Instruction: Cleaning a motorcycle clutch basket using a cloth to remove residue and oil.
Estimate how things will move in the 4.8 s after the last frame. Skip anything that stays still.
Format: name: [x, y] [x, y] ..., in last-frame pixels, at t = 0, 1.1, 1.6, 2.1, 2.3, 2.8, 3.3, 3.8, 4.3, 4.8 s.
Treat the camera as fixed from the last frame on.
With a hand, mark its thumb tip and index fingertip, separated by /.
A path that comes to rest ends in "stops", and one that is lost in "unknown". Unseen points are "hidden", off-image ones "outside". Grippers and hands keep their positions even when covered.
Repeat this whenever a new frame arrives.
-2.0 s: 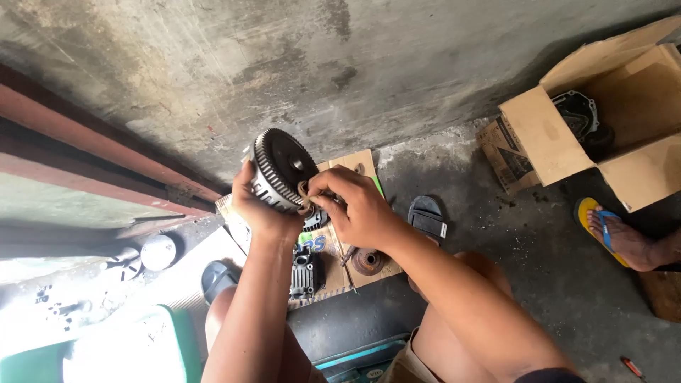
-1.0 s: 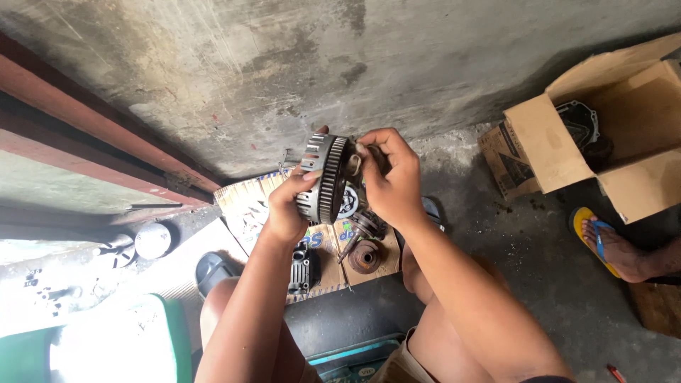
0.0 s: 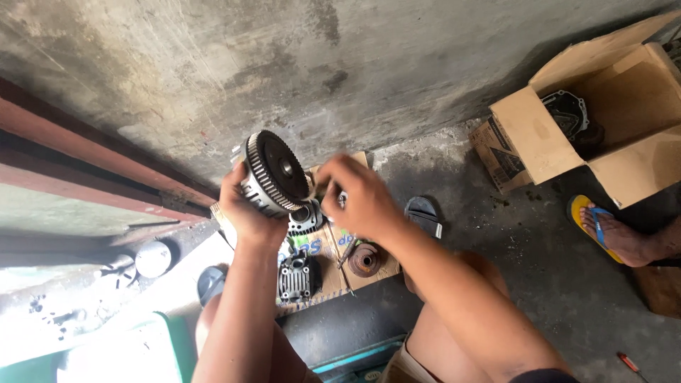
metal clutch basket with gear: [271, 172] [304, 187] [281, 175] [277, 173] [290, 175] [308, 187] [280, 174] [268, 169] [302, 182] [284, 179]
dirty brown cloth: [317, 189] [324, 168] [331, 176] [325, 199] [332, 194] [346, 160] [321, 172] [315, 197] [336, 165] [309, 175]
left hand: [239, 161]/[261, 153] [279, 170]/[300, 172] [243, 175]/[272, 152] [263, 167]/[281, 161] [275, 172]/[295, 166] [292, 186]/[308, 174] [240, 176]/[272, 148] [236, 170]/[261, 148] [278, 173]/[298, 171] [256, 171]/[283, 157]
right hand: [325, 186]/[315, 181] [330, 155]/[319, 151] [327, 180]/[317, 172] [322, 201]/[308, 198] [328, 193]/[309, 187] [344, 149]/[328, 138] [327, 176]/[319, 167] [305, 192]/[296, 189] [332, 158]/[325, 148] [323, 187]/[321, 184]

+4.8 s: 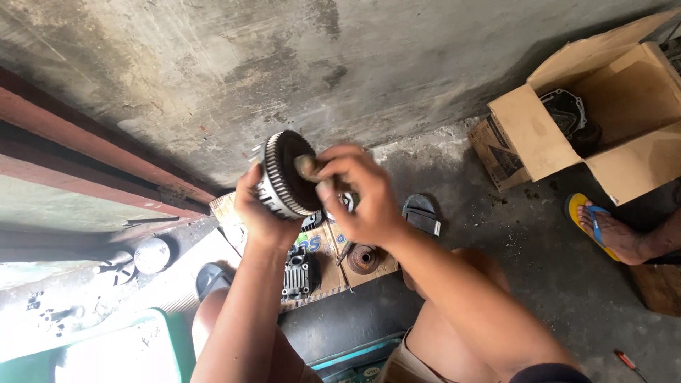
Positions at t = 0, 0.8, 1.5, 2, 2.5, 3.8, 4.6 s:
metal clutch basket with gear: [285, 176] [276, 170] [308, 182] [281, 171] [304, 179] [281, 173] [302, 183]
dirty brown cloth: [311, 170] [326, 173] [339, 152] [316, 182] [321, 157] [303, 188] [338, 157]
left hand: [258, 167]/[285, 154] [236, 167]/[267, 144] [287, 169]/[306, 167] [249, 169]/[276, 147] [280, 166]/[301, 160] [256, 162]/[279, 153] [272, 169]/[297, 159]
right hand: [324, 182]/[322, 179] [320, 176]/[318, 174] [338, 152]/[337, 149] [316, 198]/[315, 197] [318, 161]/[317, 159] [303, 190]/[297, 190] [328, 152]/[324, 150]

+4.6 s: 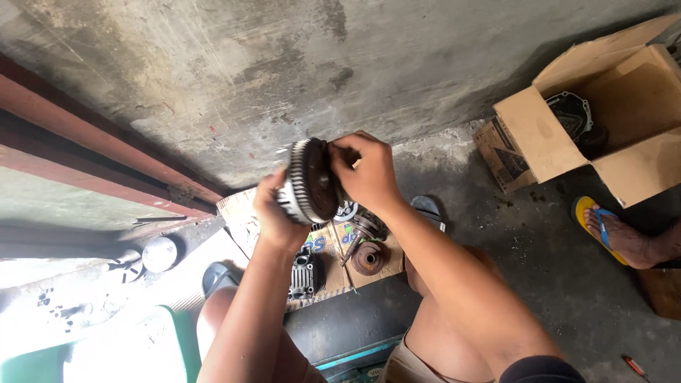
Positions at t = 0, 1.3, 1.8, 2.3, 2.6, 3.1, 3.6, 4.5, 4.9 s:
metal clutch basket with gear: [308, 182] [294, 174] [297, 175] [284, 170] [307, 179] [286, 172] [298, 171] [287, 171] [308, 177]
dirty brown cloth: [343, 156] [338, 168] [312, 191] [319, 185] [325, 176] [312, 188] [312, 177] [308, 194] [336, 151]
left hand: [278, 168]/[303, 158] [257, 165]/[291, 146] [267, 166]/[292, 164] [248, 169]/[279, 148] [281, 171]/[299, 164] [254, 168]/[280, 151] [269, 161]/[296, 155] [262, 169]/[283, 156] [273, 168]/[300, 155]
right hand: [333, 151]/[329, 150] [328, 161]/[328, 163] [311, 187]/[309, 190] [313, 181]/[312, 184] [319, 166]/[318, 168] [310, 186]/[307, 189] [314, 178]/[312, 180] [306, 183]/[301, 186] [334, 140]/[329, 143]

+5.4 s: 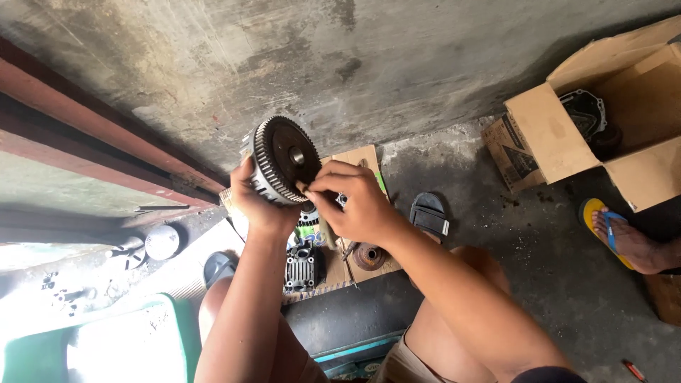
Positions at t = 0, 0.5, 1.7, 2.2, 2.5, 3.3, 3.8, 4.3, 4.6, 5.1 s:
metal clutch basket with gear: [282, 161] [311, 175] [301, 167] [297, 167] [277, 161] [300, 167] [297, 166] [306, 172] [299, 168] [268, 163]
dirty brown cloth: [310, 194] [344, 150] [327, 192] [335, 154] [321, 169] [321, 141] [319, 164] [329, 148] [329, 145] [313, 184]
left hand: [248, 162]/[273, 141] [287, 161]/[310, 158] [280, 165]/[308, 162] [259, 161]/[290, 142] [246, 160]/[277, 140] [274, 160]/[295, 151] [281, 166]/[298, 165] [285, 164]/[304, 164] [268, 160]/[291, 151] [237, 164]/[258, 146]
right hand: [312, 191]/[305, 195] [338, 139]/[332, 140] [318, 173]/[314, 170] [332, 146]/[326, 144] [309, 169]/[311, 161] [323, 152]/[314, 140] [312, 165]/[308, 151] [326, 145]/[319, 134] [328, 143]/[321, 133] [309, 185]/[302, 183]

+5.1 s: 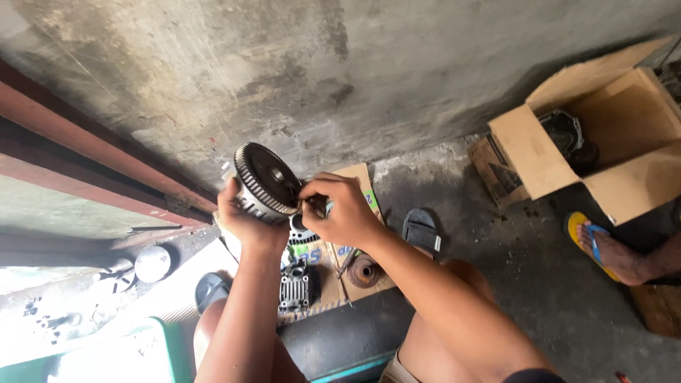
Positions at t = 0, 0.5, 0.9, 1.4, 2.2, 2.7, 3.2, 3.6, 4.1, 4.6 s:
metal clutch basket with gear: [264, 183] [289, 189] [284, 189] [242, 192] [215, 201] [220, 200] [229, 200] [230, 197] [241, 199] [279, 207]
dirty brown cloth: [309, 203] [316, 180] [318, 172] [383, 218] [185, 88] [395, 162] [391, 176] [347, 185] [348, 189] [323, 189]
left hand: [233, 185]/[254, 166] [282, 187]/[298, 183] [261, 183]/[280, 169] [212, 189]/[233, 179] [187, 200]/[208, 174] [188, 195]/[211, 186] [196, 192]/[220, 186] [196, 188]/[218, 183] [206, 187]/[229, 184] [256, 202]/[276, 191]
right hand: [304, 204]/[298, 202] [312, 173]/[307, 165] [313, 169]/[303, 159] [389, 215]/[395, 200] [180, 86]/[144, 84] [396, 154]/[404, 123] [388, 174]/[376, 150] [355, 184]/[336, 169] [351, 191]/[334, 174] [324, 195]/[323, 181]

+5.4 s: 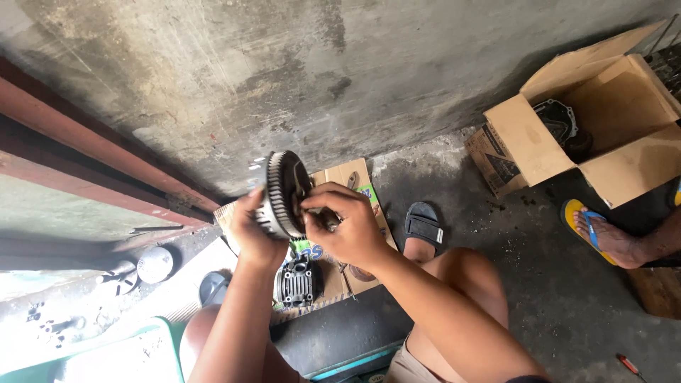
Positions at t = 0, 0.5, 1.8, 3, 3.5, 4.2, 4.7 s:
metal clutch basket with gear: [281, 195] [297, 204] [280, 190] [291, 192] [289, 192] [306, 199] [271, 184]
dirty brown cloth: [316, 212] [335, 182] [325, 188] [315, 183] [314, 183] [331, 175] [303, 199]
left hand: [258, 188]/[279, 182] [281, 205]/[298, 189] [245, 190]/[267, 163] [267, 186]/[291, 180] [267, 186]/[291, 179] [285, 192]/[305, 186] [238, 187]/[263, 164]
right hand: [309, 216]/[298, 205] [326, 180]/[322, 172] [316, 190]/[313, 187] [317, 190]/[307, 179] [319, 190]/[308, 179] [327, 175]/[319, 165] [309, 207]/[297, 206]

